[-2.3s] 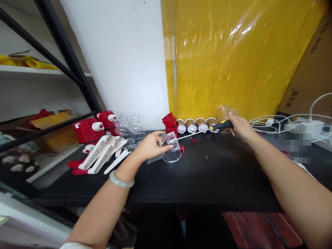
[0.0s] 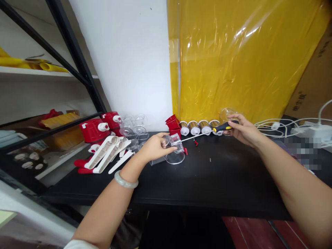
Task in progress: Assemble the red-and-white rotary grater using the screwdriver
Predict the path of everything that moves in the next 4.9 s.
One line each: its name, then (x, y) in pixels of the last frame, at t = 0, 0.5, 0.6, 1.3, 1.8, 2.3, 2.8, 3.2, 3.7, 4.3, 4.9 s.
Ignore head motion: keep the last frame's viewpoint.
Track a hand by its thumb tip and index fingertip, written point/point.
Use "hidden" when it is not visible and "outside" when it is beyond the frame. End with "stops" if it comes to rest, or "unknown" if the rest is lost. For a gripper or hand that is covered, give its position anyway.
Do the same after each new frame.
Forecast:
clear plastic grater housing: (172, 149) (173, 150) (173, 149) (170, 140) (169, 141) (172, 145) (172, 148) (171, 151) stops
right hand: (227, 122)/(229, 120) (228, 120)/(228, 123) (230, 118)/(229, 123) (228, 125)/(230, 120) (228, 122)/(229, 121) (230, 119)/(230, 121) (230, 116)/(232, 119) (230, 117)/(228, 121) (230, 115)/(231, 119) (230, 119)/(231, 125) (229, 123)/(231, 120)

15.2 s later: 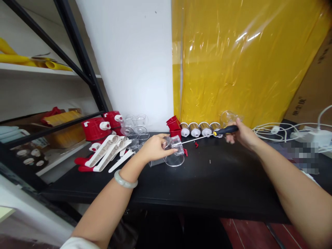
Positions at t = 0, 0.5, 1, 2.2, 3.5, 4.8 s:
right hand: (231, 120)/(229, 129) (228, 122)/(225, 126) (231, 120)/(227, 125) (231, 119)/(230, 129) (230, 120)/(230, 129) (226, 119)/(228, 121)

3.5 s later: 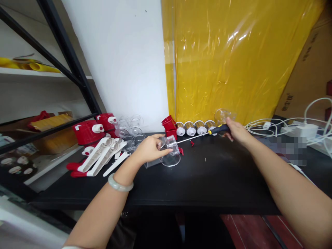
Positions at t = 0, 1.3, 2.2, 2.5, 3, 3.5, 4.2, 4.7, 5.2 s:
right hand: (222, 118)/(223, 127) (219, 118)/(221, 119) (225, 118)/(221, 117) (226, 116)/(224, 119) (229, 116)/(224, 119) (233, 116)/(224, 119) (228, 116)/(223, 121) (227, 117)/(220, 118) (225, 116)/(223, 118)

